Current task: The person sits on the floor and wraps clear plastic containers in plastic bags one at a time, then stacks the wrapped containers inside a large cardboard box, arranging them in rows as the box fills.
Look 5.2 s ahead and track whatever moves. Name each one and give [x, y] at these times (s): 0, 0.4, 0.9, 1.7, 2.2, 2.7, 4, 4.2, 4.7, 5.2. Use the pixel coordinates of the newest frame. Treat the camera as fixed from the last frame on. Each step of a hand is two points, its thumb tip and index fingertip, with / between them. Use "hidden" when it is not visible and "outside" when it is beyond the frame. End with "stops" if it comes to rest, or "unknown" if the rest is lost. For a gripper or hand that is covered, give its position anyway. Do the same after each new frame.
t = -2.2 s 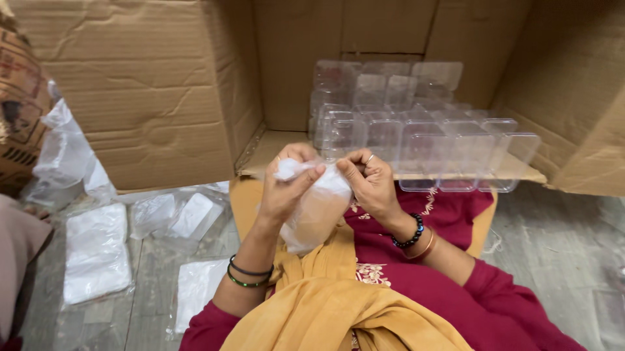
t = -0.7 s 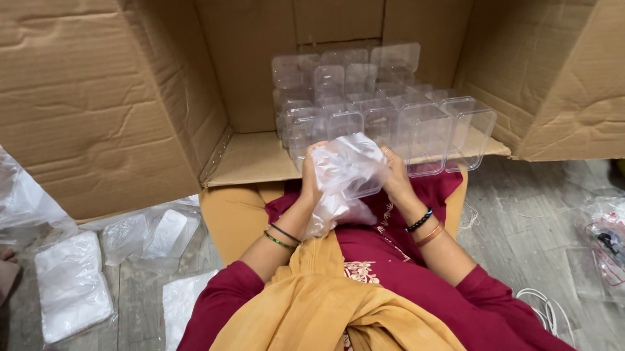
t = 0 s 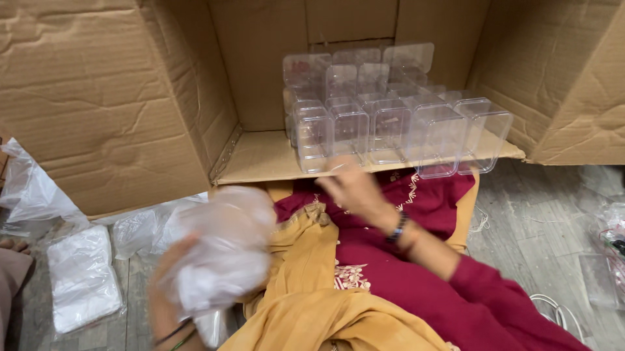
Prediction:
bunch of thin plastic bags: [210, 273] [192, 298] [262, 215] [315, 199] [318, 208] [323, 207] [351, 198] [343, 197] [343, 204] [336, 210]
clear plastic container: [237, 222] [198, 251] stops
clear plastic container: [436, 139] [435, 136] [393, 138] [372, 140] [372, 140] [372, 140] [360, 149] [358, 158] [356, 165] [345, 187]
left hand: [179, 254]/[203, 245] [187, 261]/[164, 281] [234, 173]/[239, 165] [318, 169]/[313, 160] [327, 165]/[321, 166] [330, 168]/[326, 171] [342, 147]/[341, 130] [331, 144]/[332, 135] [336, 150]/[338, 143] [321, 169]/[335, 177]
right hand: [327, 177]/[329, 171] [405, 144]/[438, 114] [374, 153]/[400, 117] [348, 156]/[346, 147] [353, 157]/[349, 156] [352, 167]/[350, 167] [389, 142]/[382, 145] [379, 159]/[376, 158] [373, 163]/[365, 155] [369, 165]/[369, 173]

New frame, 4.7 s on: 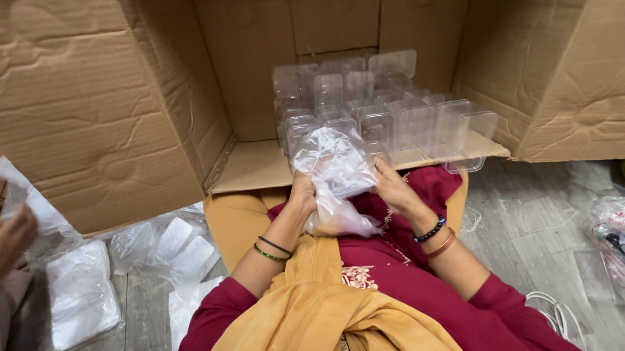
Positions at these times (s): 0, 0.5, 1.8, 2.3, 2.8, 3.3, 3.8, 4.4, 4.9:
bunch of thin plastic bags: [337, 210] [330, 216] [204, 250] [301, 202] [317, 207] [315, 206] [332, 198] [225, 288] [203, 250]
clear plastic container: [347, 171] [337, 193] hidden [186, 242] [186, 242] [186, 242] [186, 242] [186, 242] hidden
clear plastic container: [412, 132] [412, 132] [340, 151] [346, 146] [346, 146] [346, 146] [340, 173] [256, 240] [180, 229]
left hand: [328, 156]/[329, 150] [313, 176]/[327, 183] [188, 217]/[191, 214] [299, 172]/[294, 170] [315, 171]/[310, 183] [317, 157]/[322, 152] [318, 153]/[322, 156] [212, 244]/[230, 244] [165, 222]/[187, 229]
right hand: [364, 167]/[356, 160] [361, 170]/[361, 177] [325, 178]/[350, 132] [326, 166]/[321, 159] [334, 163]/[335, 168] [381, 161]/[379, 156] [360, 162]/[347, 150] [275, 202]/[277, 201] [296, 195]/[298, 190]

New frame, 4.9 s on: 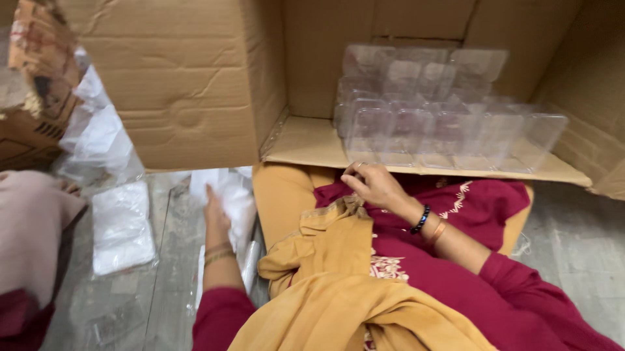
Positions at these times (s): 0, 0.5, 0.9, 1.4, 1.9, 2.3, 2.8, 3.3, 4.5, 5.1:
bunch of thin plastic bags: [237, 213] [310, 192] [333, 194] [318, 181] [328, 192] [339, 186] [318, 201] [228, 260] [321, 194] [344, 205]
clear plastic container: [369, 132] [369, 132] [369, 132] [369, 132] [366, 134] [358, 142] [340, 172] [248, 217] [222, 184] [222, 184]
left hand: [208, 178]/[225, 189] [297, 150]/[301, 152] [338, 154]/[331, 149] [355, 155]/[339, 170] [336, 127]/[343, 134] [338, 126]/[346, 129] [323, 158]/[340, 160] [223, 218]/[231, 213] [321, 157]/[316, 147] [340, 164]/[350, 173]
right hand: [346, 178]/[348, 174] [318, 164]/[314, 148] [362, 145]/[359, 151] [368, 149]/[362, 155] [395, 137]/[393, 130] [389, 131]/[385, 145] [367, 155]/[364, 163] [315, 177]/[326, 180] [341, 156]/[337, 152] [390, 149]/[387, 160]

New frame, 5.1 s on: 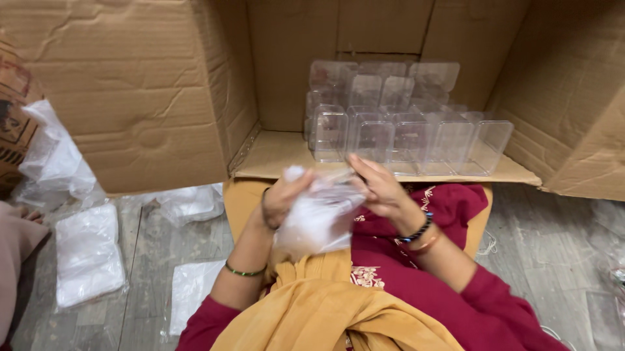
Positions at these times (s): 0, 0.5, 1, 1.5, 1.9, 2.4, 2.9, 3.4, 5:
bunch of thin plastic bags: [314, 216] [349, 175] [332, 193] [253, 258] [198, 288] [241, 216] [314, 193] [317, 203] [229, 254]
clear plastic container: [373, 143] [369, 143] [353, 163] [297, 217] [186, 234] [193, 232] [204, 228] [204, 228] hidden
clear plastic container: [410, 144] [410, 144] [410, 144] [410, 144] [399, 141] [338, 134] [358, 134] [358, 134] [255, 210]
left hand: [309, 176]/[320, 185] [352, 122]/[350, 118] [339, 142]/[354, 145] [269, 211]/[291, 223] [168, 236]/[182, 242] [221, 183]/[228, 175] [318, 161]/[314, 155] [331, 159]/[328, 170] [220, 218]/[239, 219]
right hand: [356, 160]/[354, 171] [389, 128]/[391, 130] [369, 146]/[370, 158] [318, 177]/[325, 178] [387, 146]/[411, 117] [327, 143]/[345, 114] [335, 156]/[333, 159] [350, 153]/[344, 161] [377, 147]/[393, 138]

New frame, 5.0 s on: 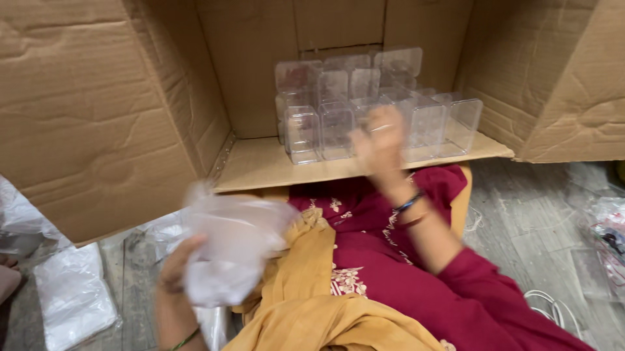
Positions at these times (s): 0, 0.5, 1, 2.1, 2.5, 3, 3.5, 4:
bunch of thin plastic bags: [220, 273] [205, 285] [271, 219] [287, 240] [332, 174] [298, 209] [269, 263] [188, 302]
clear plastic container: [239, 224] [187, 233] [182, 236] [182, 236] [182, 236] [182, 236] [182, 236] hidden
clear plastic container: [426, 130] [396, 127] [330, 138] [336, 139] [337, 139] [316, 170] [311, 220] [161, 241]
clear plastic container: hidden hidden [461, 128] [461, 128] [461, 128] [461, 128] [461, 128] [412, 123]
left hand: [204, 238]/[225, 236] [171, 229]/[172, 250] [245, 165]/[251, 157] [288, 189]/[292, 198] [315, 117]/[313, 120] [306, 150]/[324, 155] [276, 227]/[282, 229] [144, 247]/[141, 239]
right hand: [353, 143]/[366, 132] [375, 133]/[398, 102] [295, 162]/[301, 128] [348, 170]/[343, 167] [347, 108]/[349, 121] [337, 150]/[330, 136] [313, 176]/[314, 174] [396, 138]/[440, 96]

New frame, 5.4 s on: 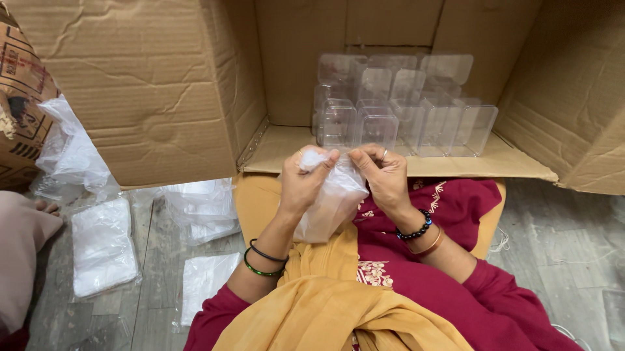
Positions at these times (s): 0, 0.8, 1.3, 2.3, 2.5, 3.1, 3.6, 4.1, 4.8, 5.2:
bunch of thin plastic bags: [327, 197] [333, 200] [356, 165] [218, 261] [181, 296] [194, 265] [254, 226] [296, 192] [287, 190] [288, 190]
clear plastic container: [378, 134] [378, 134] [370, 133] [244, 222] [196, 270] [204, 240] hidden hidden hidden hidden
clear plastic container: [341, 68] [341, 68] [341, 68] [341, 68] [341, 68] [338, 68] [330, 31] [351, 132] [346, 150] [345, 151]
left hand: [334, 157]/[330, 161] [344, 163]/[342, 178] [356, 111]/[358, 113] [215, 241]/[216, 232] [183, 250]/[182, 261] [196, 229]/[181, 238] [267, 179]/[268, 178] [347, 151]/[322, 133] [343, 157]/[322, 127] [341, 158]/[319, 128]
right hand: [356, 154]/[352, 153] [374, 156]/[371, 166] [391, 109]/[388, 119] [303, 177]/[314, 176] [334, 115]/[344, 111] [334, 81]/[318, 47] [332, 67]/[341, 1] [358, 117]/[372, 74] [385, 72]/[390, 64] [390, 82]/[390, 62]

